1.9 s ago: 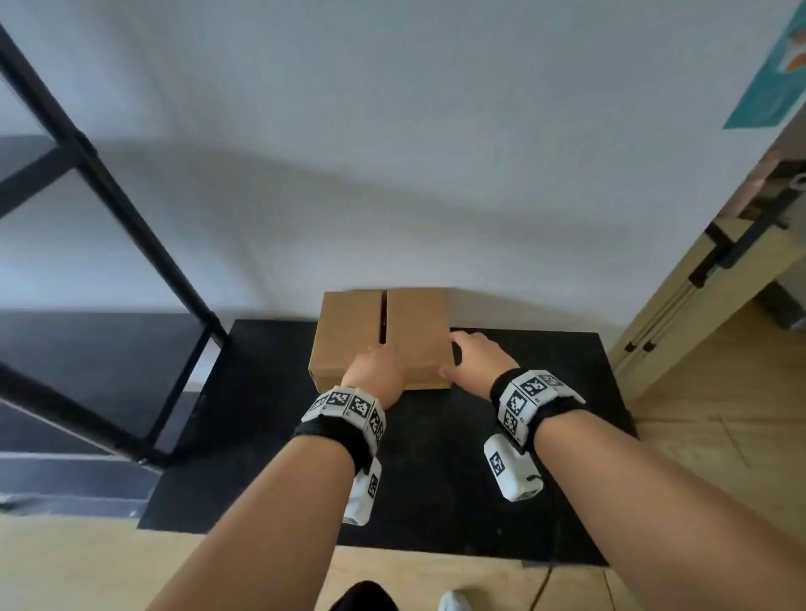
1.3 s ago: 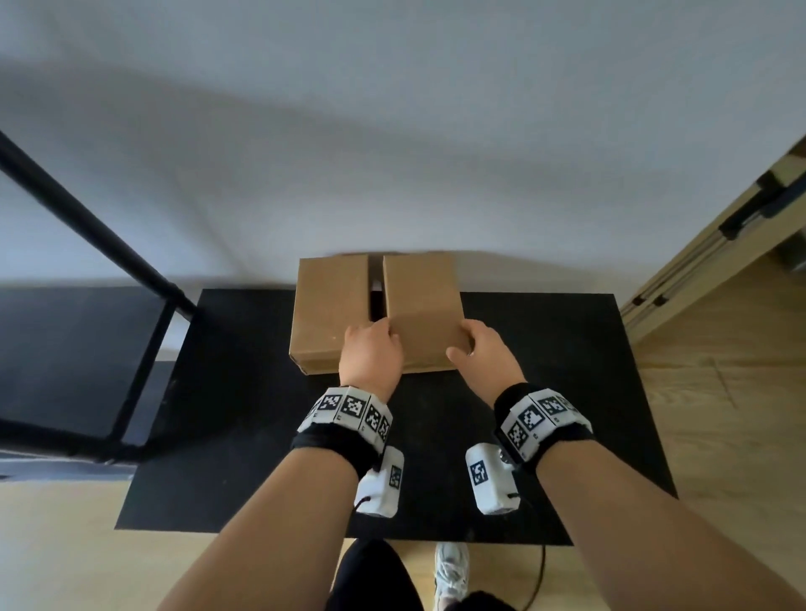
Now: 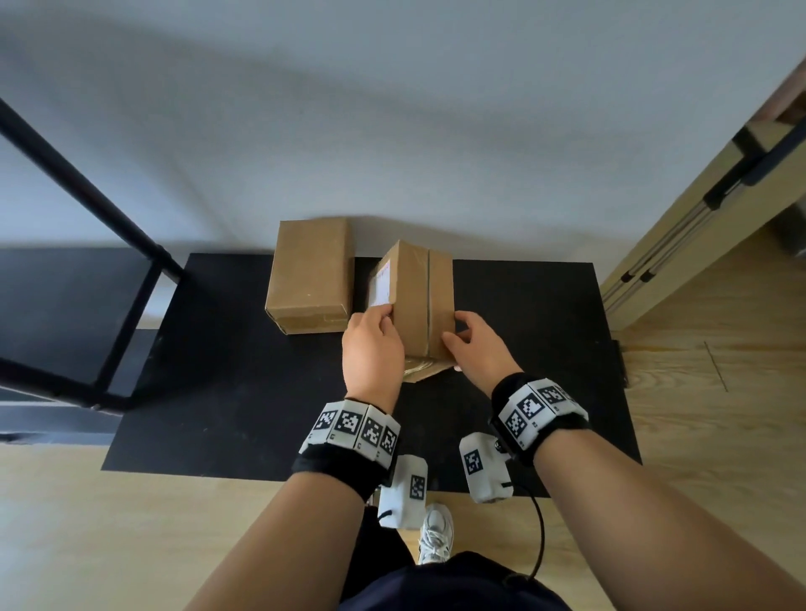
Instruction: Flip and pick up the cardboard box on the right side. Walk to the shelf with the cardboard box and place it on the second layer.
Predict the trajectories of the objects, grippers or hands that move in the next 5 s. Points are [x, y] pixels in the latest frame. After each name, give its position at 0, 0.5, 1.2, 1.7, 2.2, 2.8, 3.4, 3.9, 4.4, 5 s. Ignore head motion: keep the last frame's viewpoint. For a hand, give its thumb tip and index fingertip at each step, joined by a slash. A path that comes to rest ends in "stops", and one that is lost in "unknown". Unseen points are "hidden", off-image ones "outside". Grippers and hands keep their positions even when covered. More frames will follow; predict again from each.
cardboard box with shipping label: [413, 309] [433, 330] [431, 345] [440, 358] [426, 336] [431, 336] [436, 238] [445, 127] [456, 99] [459, 103]
left hand: [380, 314]/[385, 301] [399, 337]/[388, 313] [389, 334]/[379, 296] [407, 331]/[398, 302] [394, 336]/[373, 336] [407, 343]/[390, 337] [392, 254]/[378, 243] [376, 170]/[368, 145] [378, 172]/[366, 107] [382, 183]/[367, 111]
right hand: [444, 332]/[453, 311] [469, 328]/[474, 321] [463, 343]/[456, 305] [470, 332]/[480, 298] [454, 332]/[475, 311] [454, 338]/[461, 332] [472, 246]/[473, 236] [518, 138]/[495, 131] [529, 128]/[514, 94] [539, 142]/[529, 103]

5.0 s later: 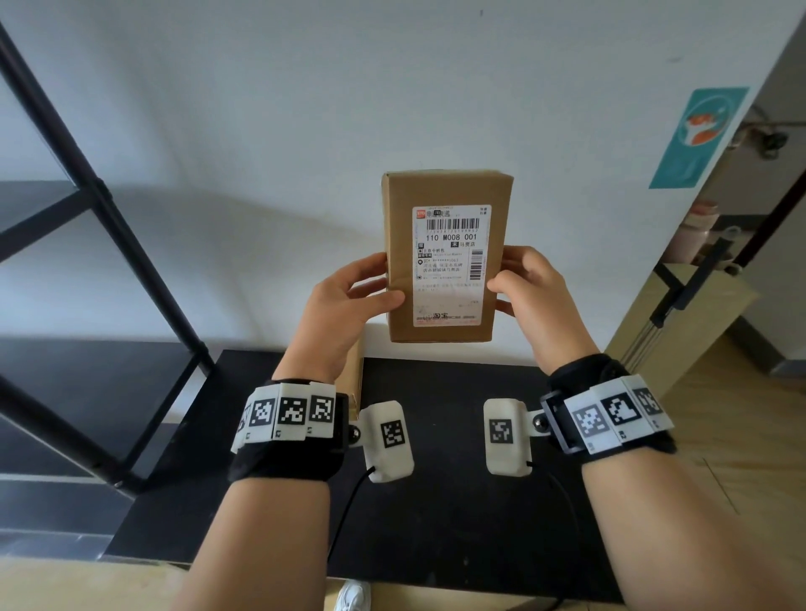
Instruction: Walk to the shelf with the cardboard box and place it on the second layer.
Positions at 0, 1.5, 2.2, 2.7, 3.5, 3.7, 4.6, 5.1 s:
cardboard box with shipping label: [446, 256] [434, 270] [294, 325] outside outside outside outside outside
left hand: [397, 299]/[389, 258] [396, 277]/[382, 268] [250, 349]/[234, 329] outside outside outside outside outside
right hand: [494, 279]/[487, 257] [488, 278]/[473, 286] [336, 324]/[339, 320] outside outside outside outside outside

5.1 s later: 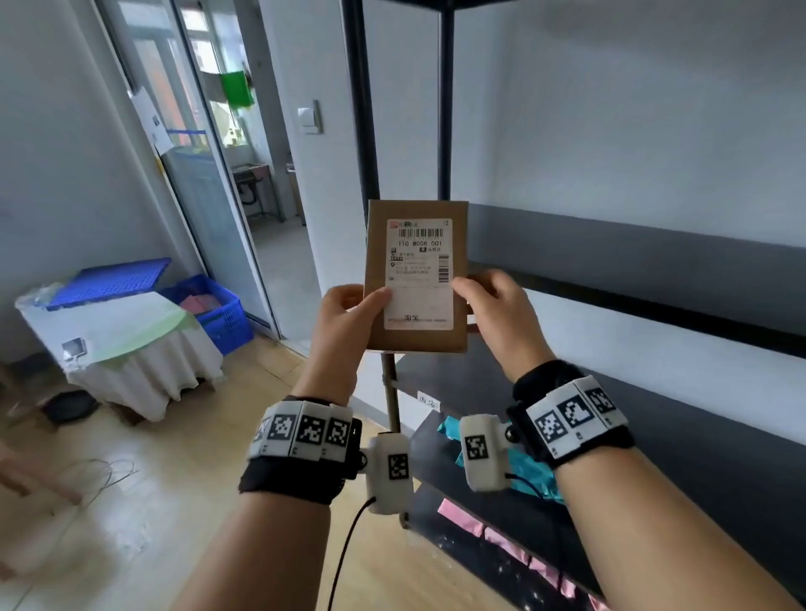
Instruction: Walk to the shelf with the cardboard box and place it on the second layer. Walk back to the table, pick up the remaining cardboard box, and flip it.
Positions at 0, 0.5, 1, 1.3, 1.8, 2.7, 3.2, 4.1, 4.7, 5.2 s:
cardboard box with shipping label: [417, 276] [441, 205] [457, 186] [455, 194] [449, 189] [476, 210] hidden hidden hidden hidden
left hand: [382, 287]/[371, 287] [409, 206]/[406, 207] [433, 165]/[432, 181] [435, 174]/[434, 187] [441, 164]/[435, 147] outside outside outside outside outside
right hand: [453, 277]/[454, 284] [478, 193]/[477, 221] [483, 153]/[477, 190] [474, 161]/[477, 191] [503, 172]/[509, 189] outside unknown

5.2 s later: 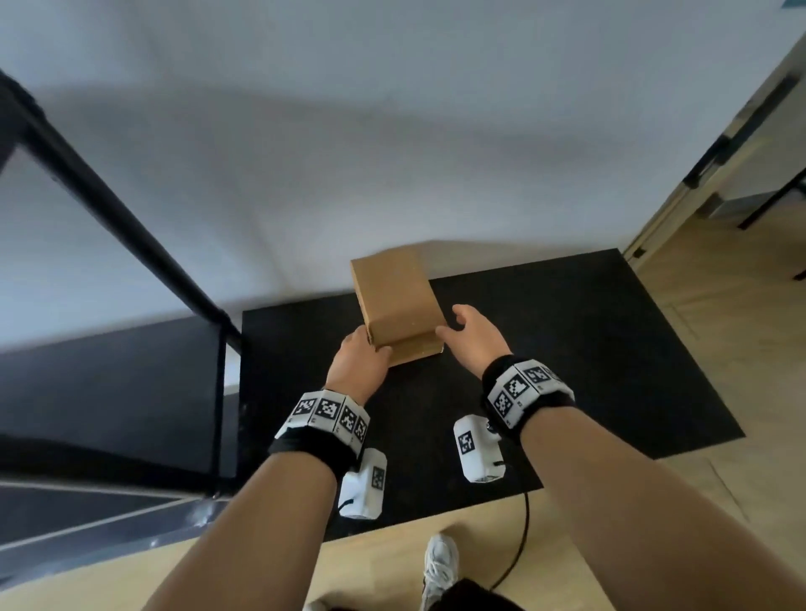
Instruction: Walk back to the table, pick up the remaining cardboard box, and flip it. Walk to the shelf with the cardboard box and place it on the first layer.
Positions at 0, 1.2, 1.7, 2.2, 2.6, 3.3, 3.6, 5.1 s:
cardboard box with shipping label: [398, 306] [402, 364] [400, 354] [411, 372] [421, 393] [418, 355] [400, 287] [423, 114]
left hand: [385, 346]/[368, 331] [366, 376]/[345, 349] [364, 409]/[377, 385] [383, 394]/[374, 367] [397, 412]/[396, 394] [391, 377]/[388, 371] [365, 316]/[372, 312] [352, 262]/[306, 167]
right hand: [437, 327]/[454, 306] [435, 363]/[432, 333] [446, 377]/[438, 350] [448, 350]/[444, 353] [451, 386]/[446, 376] [444, 360]/[446, 354] [436, 301]/[438, 286] [503, 205]/[530, 112]

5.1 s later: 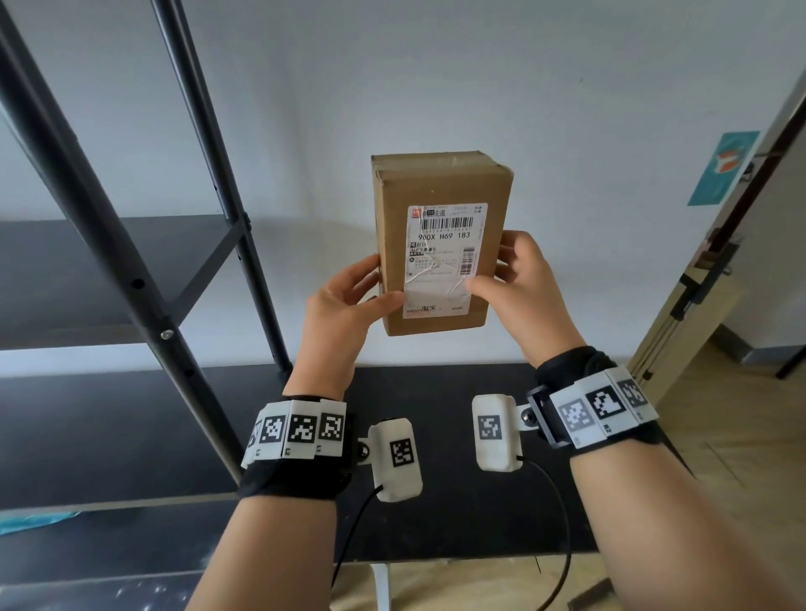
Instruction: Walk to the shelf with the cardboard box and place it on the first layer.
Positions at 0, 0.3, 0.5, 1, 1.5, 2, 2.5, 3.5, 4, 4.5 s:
cardboard box with shipping label: [440, 243] [441, 246] [441, 246] [449, 250] [453, 257] [401, 332] [243, 473] outside outside outside
left hand: [399, 297]/[385, 259] [399, 282]/[392, 259] [398, 272]/[392, 261] [412, 270]/[395, 261] [418, 282]/[397, 267] [379, 354]/[356, 336] [201, 520]/[185, 489] outside outside outside
right hand: [468, 280]/[480, 245] [478, 265]/[485, 242] [478, 258]/[483, 245] [484, 269]/[484, 261] [484, 276]/[484, 253] [430, 338]/[431, 310] [279, 472]/[284, 425] outside outside outside

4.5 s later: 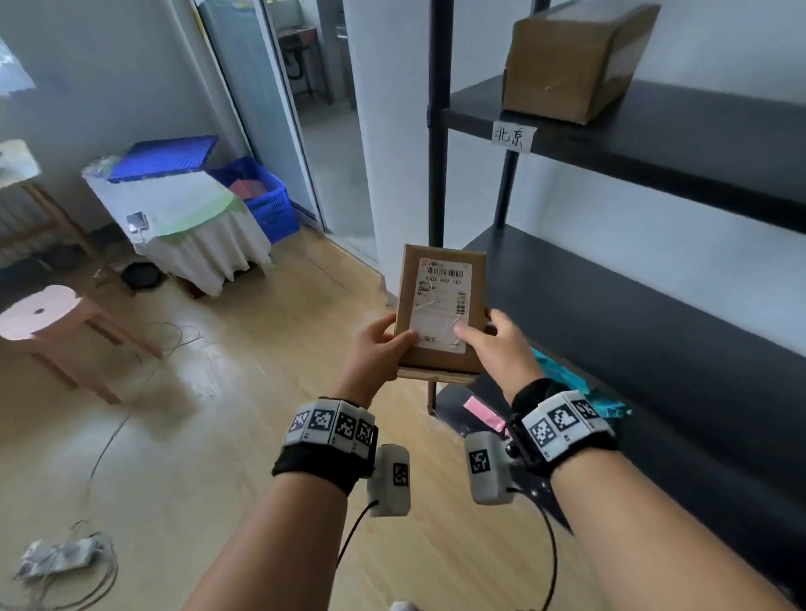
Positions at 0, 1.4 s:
cardboard box with shipping label: [442, 311] [518, 251]
left hand: [414, 331]/[404, 313] [494, 260]/[486, 251]
right hand: [458, 322]/[465, 313] [520, 258]/[533, 258]

